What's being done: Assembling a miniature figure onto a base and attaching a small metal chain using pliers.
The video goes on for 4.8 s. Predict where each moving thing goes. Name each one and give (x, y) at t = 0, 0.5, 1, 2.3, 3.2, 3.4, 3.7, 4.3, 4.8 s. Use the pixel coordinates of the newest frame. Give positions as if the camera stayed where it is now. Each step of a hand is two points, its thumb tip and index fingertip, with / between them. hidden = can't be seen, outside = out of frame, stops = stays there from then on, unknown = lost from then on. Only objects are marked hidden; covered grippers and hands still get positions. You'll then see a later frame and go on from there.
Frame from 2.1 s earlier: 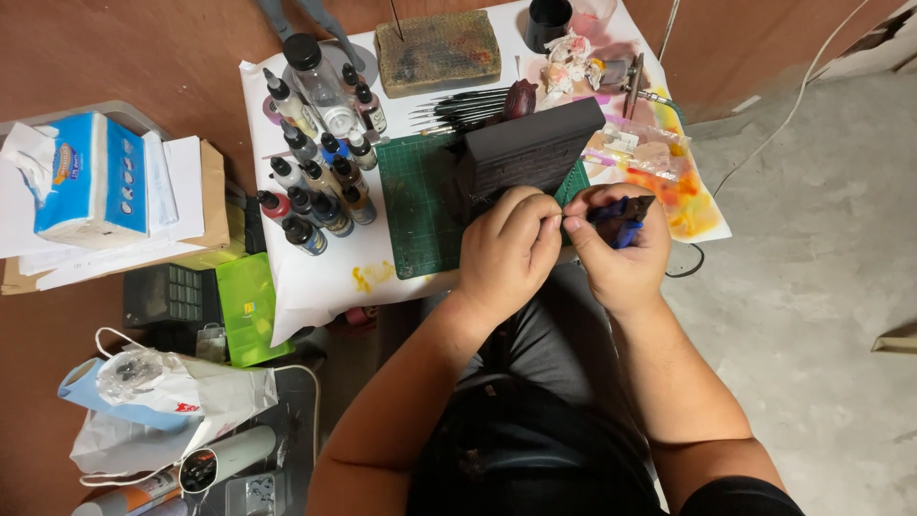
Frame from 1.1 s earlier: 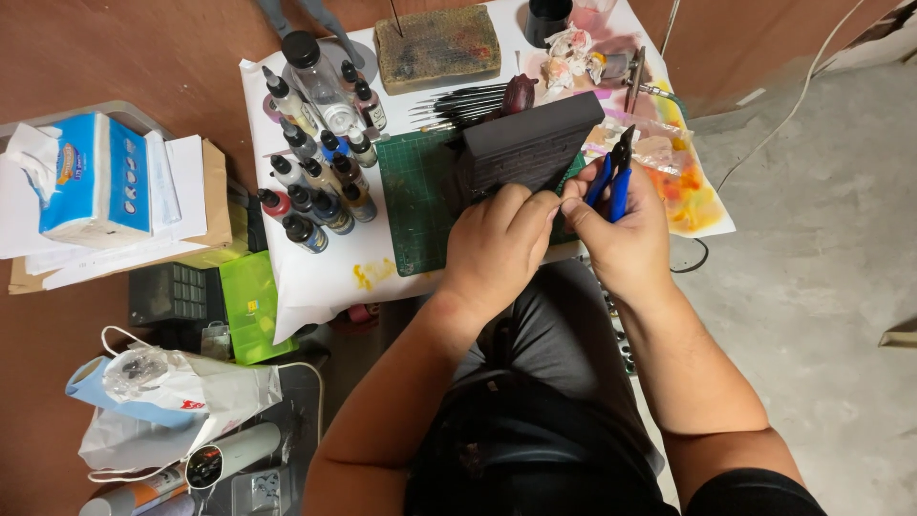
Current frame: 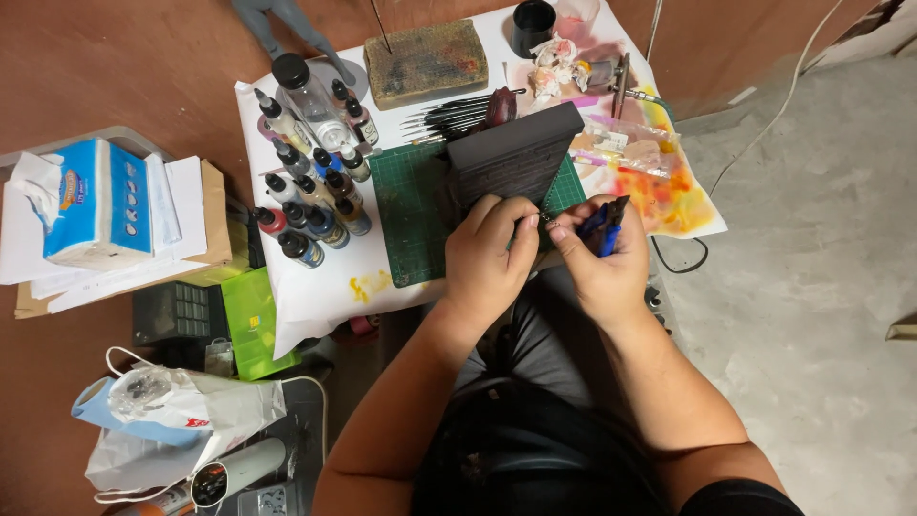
blue-handled cutting pliers: (609, 222) (610, 216) (626, 206) (622, 191) (618, 192) (611, 193) (601, 197) (612, 224) (554, 247)
right hand: (556, 229)/(581, 211) (561, 223)/(584, 206) (574, 209)/(596, 197) (570, 196)/(595, 181) (566, 196)/(590, 183) (561, 197)/(584, 183) (553, 204)/(575, 188) (583, 233)/(583, 221) (536, 267)/(529, 277)

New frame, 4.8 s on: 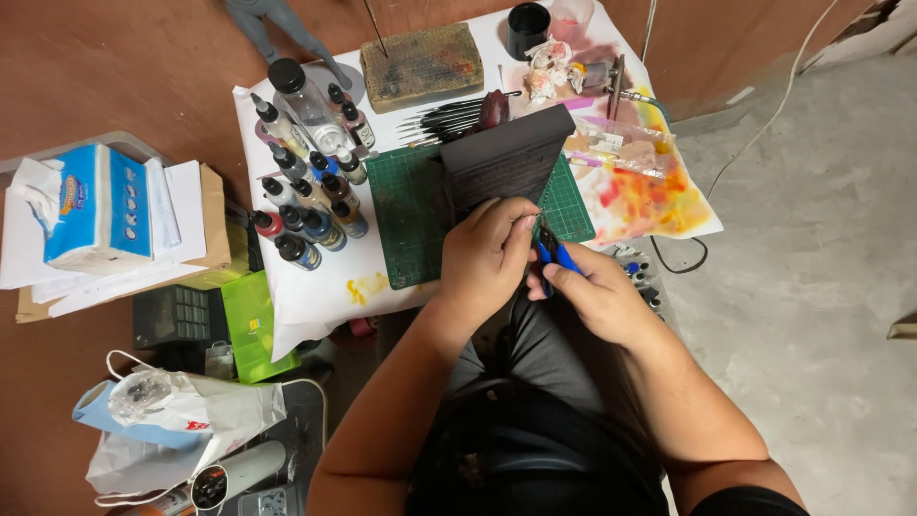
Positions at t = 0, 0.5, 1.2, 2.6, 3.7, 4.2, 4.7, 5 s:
blue-handled cutting pliers: (549, 249) (548, 248) (554, 249) (601, 222) (600, 229) (599, 229) (621, 225) (620, 223)
thin metal chain: (537, 218) (538, 218) (516, 225) (543, 218) (541, 219) (538, 226) (557, 221) (558, 221)
left hand: (524, 216)/(534, 210) (524, 214)/(534, 209) (524, 221)/(527, 207) (527, 214)/(535, 208) (527, 227)/(529, 216) (525, 228)/(522, 225) (551, 229)/(545, 213) (549, 226)/(544, 214)
right hand: (531, 269)/(524, 280) (527, 268)/(529, 283) (547, 257)/(544, 245) (551, 234)/(568, 220) (554, 223)/(578, 215) (544, 233)/(570, 220) (562, 225)/(591, 213) (564, 221)/(593, 210)

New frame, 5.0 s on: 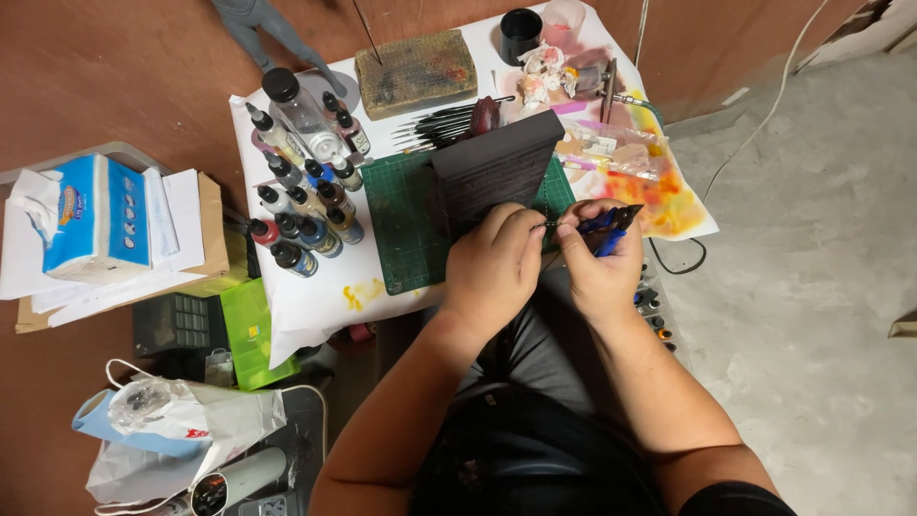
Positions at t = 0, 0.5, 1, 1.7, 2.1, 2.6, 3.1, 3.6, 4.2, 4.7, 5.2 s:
blue-handled cutting pliers: (613, 225) (618, 223) (616, 227) (610, 212) (607, 211) (594, 240) (599, 231) (605, 233) (721, 266) (821, 297) (769, 302)
thin metal chain: (552, 224) (551, 220) (552, 223) (547, 220) (545, 224) (542, 229) (543, 228) (546, 232) (606, 257) (655, 267) (674, 285)
left hand: (541, 229)/(537, 217) (531, 227)/(535, 217) (537, 225)/(538, 220) (536, 221)/(541, 218) (533, 223)/(539, 219) (531, 226)/(538, 218) (532, 225)/(539, 218) (532, 225)/(539, 218) (526, 224)/(532, 216) (524, 230)/(534, 223) (522, 231)/(532, 226)
right hand: (558, 224)/(586, 212) (559, 221)/(588, 209) (559, 223)/(588, 211) (549, 231)/(572, 212) (546, 227)/(572, 208) (543, 236)/(572, 223) (539, 234)/(569, 218) (550, 241)/(574, 224) (665, 268)/(686, 253) (753, 288)/(777, 282) (723, 302)/(740, 299)

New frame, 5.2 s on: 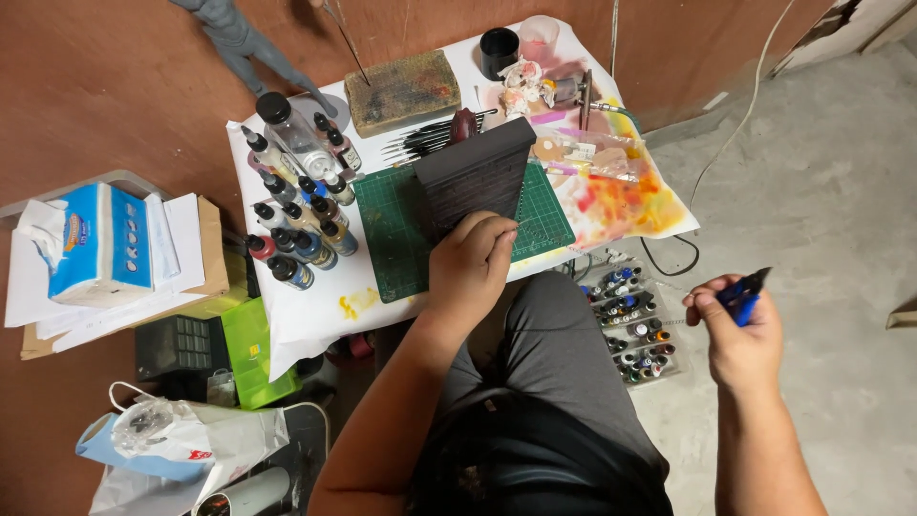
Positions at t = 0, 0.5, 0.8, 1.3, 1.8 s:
blue-handled cutting pliers: (745, 292) (659, 309) (661, 307) (583, 266) (571, 217)
thin metal chain: (652, 280) (566, 268) hidden hidden hidden
right hand: (702, 296)/(718, 291) (642, 316)/(643, 306) (640, 311)/(644, 302) (554, 275)/(557, 259) (523, 234)/(542, 216)

